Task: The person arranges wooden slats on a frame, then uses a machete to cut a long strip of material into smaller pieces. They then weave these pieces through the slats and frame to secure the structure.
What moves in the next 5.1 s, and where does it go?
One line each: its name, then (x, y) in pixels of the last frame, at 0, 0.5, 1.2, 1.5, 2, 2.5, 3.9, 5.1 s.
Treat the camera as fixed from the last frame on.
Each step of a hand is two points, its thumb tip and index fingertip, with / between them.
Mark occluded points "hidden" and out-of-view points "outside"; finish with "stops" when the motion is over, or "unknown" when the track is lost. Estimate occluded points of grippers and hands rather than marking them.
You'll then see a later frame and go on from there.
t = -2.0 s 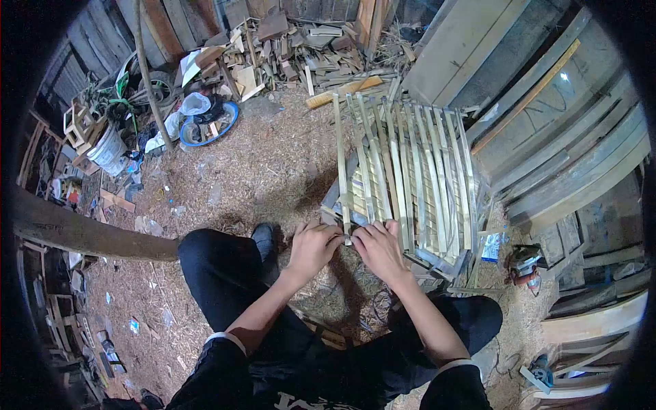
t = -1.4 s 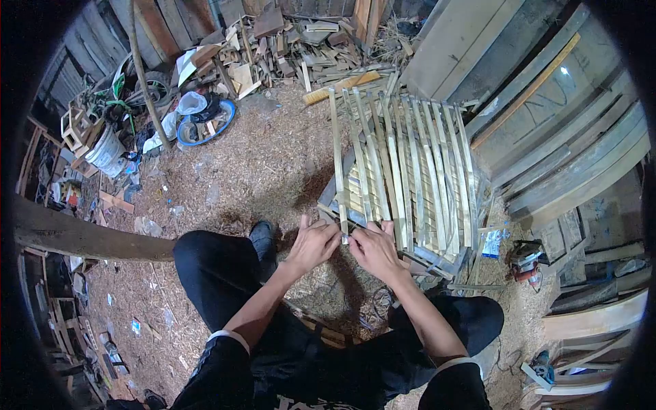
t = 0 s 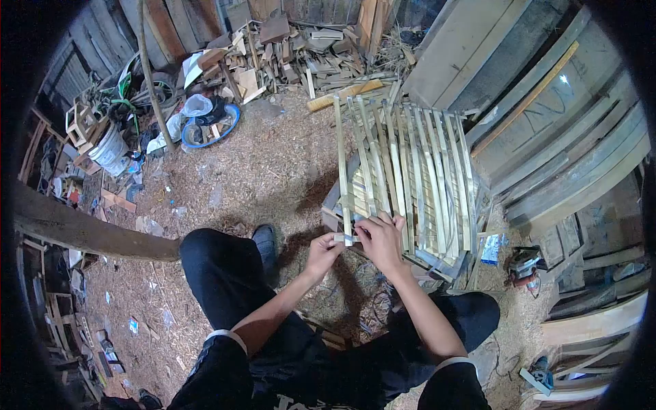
left hand: (346, 244)/(349, 237) (345, 236)/(353, 232) (345, 234)/(349, 233) (346, 233)/(351, 232) (337, 236)/(347, 229) (339, 244)/(348, 232) (340, 249)/(337, 247) (344, 242)/(343, 234)
right hand: (359, 230)/(359, 227) (366, 234)/(366, 230) (363, 233)/(363, 231) (355, 233)/(358, 231) (354, 228)/(357, 231) (356, 230)/(356, 231) (354, 233)/(356, 231) (353, 243)/(353, 234)

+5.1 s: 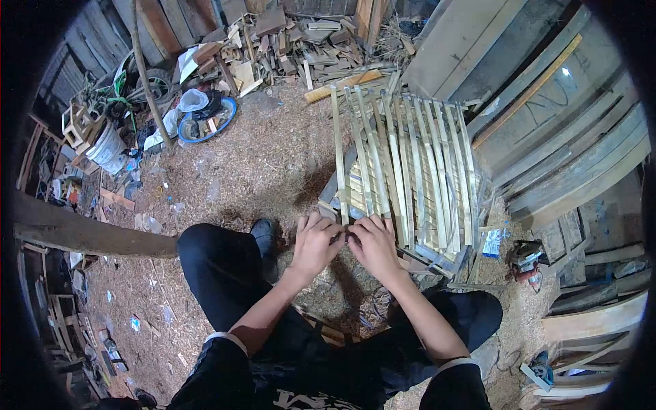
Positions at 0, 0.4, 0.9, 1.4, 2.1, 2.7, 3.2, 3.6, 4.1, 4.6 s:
left hand: (341, 237)/(340, 229) (343, 231)/(341, 224) (339, 233)/(343, 225) (343, 232)/(342, 221) (340, 233)/(340, 223) (337, 230)/(335, 219) (340, 235)/(340, 228) (338, 227)/(336, 215) (330, 217)/(329, 196) (338, 239)/(342, 232)
right hand: (350, 239)/(351, 229) (352, 238)/(354, 233) (354, 234)/(356, 231) (352, 232)/(354, 227) (347, 237)/(353, 230) (347, 242)/(352, 235) (349, 247)/(354, 239) (351, 245)/(352, 236) (357, 251)/(353, 236) (354, 240)/(356, 230)

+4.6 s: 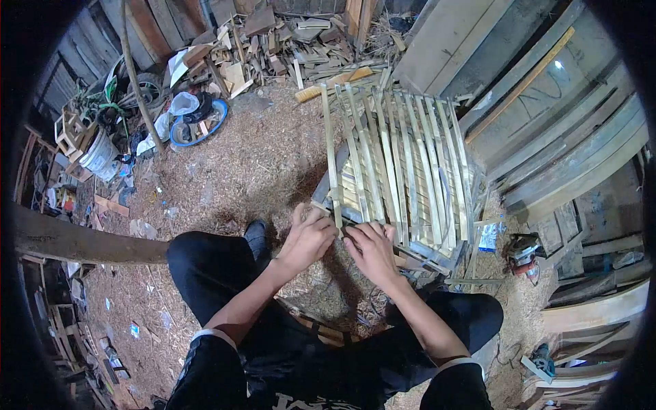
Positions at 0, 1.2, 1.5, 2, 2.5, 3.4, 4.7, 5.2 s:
thin gray plastic tying strip: (340, 234) (386, 251) (368, 234) (375, 230) (372, 233) (368, 223) (370, 216) (372, 213)
left hand: (331, 239)/(336, 232) (365, 271)/(370, 264) (371, 238)/(376, 228) (368, 232)/(370, 224) (365, 237)/(369, 227) (361, 225)/(360, 218) (366, 219)/(366, 214) (364, 217)/(371, 213)
right hand: (348, 240)/(349, 230) (405, 208)/(401, 203) (370, 228)/(370, 221) (381, 227)/(385, 227) (374, 236)/(377, 236) (375, 225)/(375, 223) (376, 224)/(379, 215) (375, 221)/(377, 213)

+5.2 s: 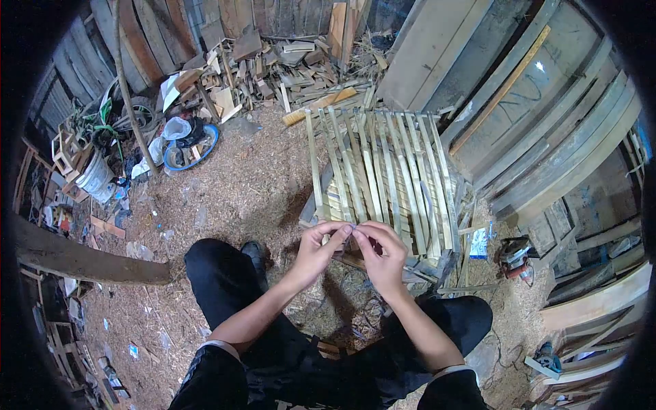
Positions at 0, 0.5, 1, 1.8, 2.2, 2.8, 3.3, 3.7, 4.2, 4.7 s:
left hand: (346, 232)/(353, 228) (348, 234)/(351, 228) (349, 235)/(350, 228) (349, 236)/(348, 231) (347, 234)/(345, 226) (350, 235)/(350, 230) (348, 234)/(347, 227) (341, 227)/(337, 223) (344, 237)/(340, 231) (333, 231)/(329, 228)

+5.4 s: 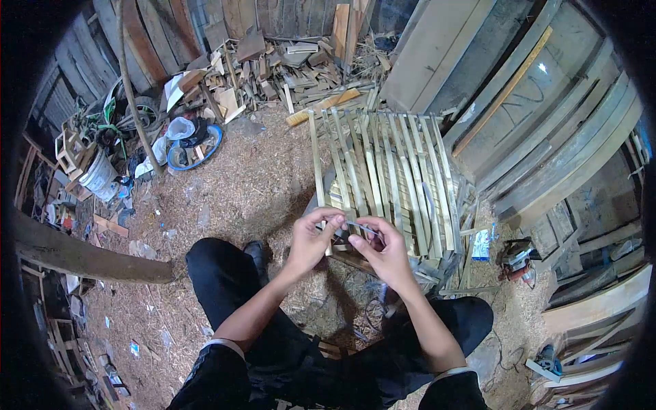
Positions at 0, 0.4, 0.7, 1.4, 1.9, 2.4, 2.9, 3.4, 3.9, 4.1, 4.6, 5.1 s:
thin gray plastic tying strip: (356, 224) (359, 231) (358, 231) (357, 238) (349, 238) (355, 234) (353, 240) (364, 228) (359, 231) (362, 225) (358, 227) (355, 234)
left hand: (343, 222)/(343, 212) (348, 227)/(349, 215) (350, 231)/(353, 226) (349, 235)/(347, 228) (345, 232)/(345, 229) (351, 234)/(354, 234) (350, 231)/(352, 229) (355, 241)/(357, 239) (353, 235)/(357, 231) (352, 238)/(354, 234) stops
right hand: (355, 235)/(357, 225) (359, 233)/(358, 231) (359, 232)/(363, 223) (358, 236)/(358, 233) (351, 247)/(352, 242) (358, 235)/(358, 232) (354, 247)/(354, 244) (365, 233)/(362, 233) stops

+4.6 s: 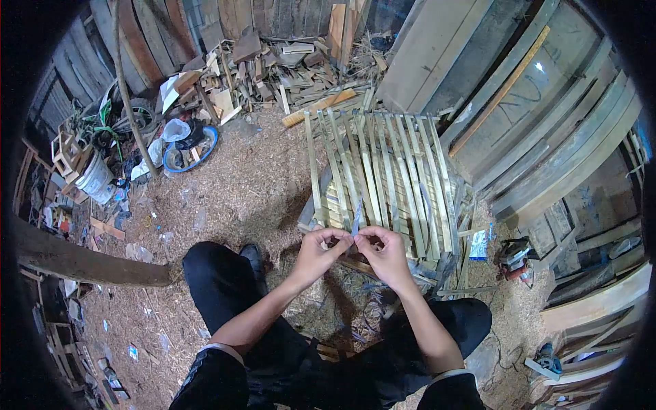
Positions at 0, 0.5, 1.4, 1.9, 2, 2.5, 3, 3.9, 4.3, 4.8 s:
thin gray plastic tying strip: (355, 230) (351, 237) (353, 216) (339, 228) (337, 226) (297, 200) (345, 242) (329, 256) (332, 252) (327, 251)
left hand: (349, 241)/(348, 237) (347, 242)/(347, 238) (303, 216)/(306, 216) (289, 222)/(289, 220) (286, 220)/(287, 219) (270, 208)/(268, 201) (338, 245)/(338, 237) (323, 258)/(322, 251) (323, 262)/(320, 242) (318, 256)/(319, 242)
right hand: (356, 238)/(356, 235) (353, 241)/(354, 238) (405, 215)/(402, 216) (396, 235)/(396, 232) (395, 234)/(396, 233) (428, 247)/(428, 246) (346, 247)/(344, 238) (338, 258)/(337, 253) (347, 256)/(348, 251) (345, 256)/(337, 245)

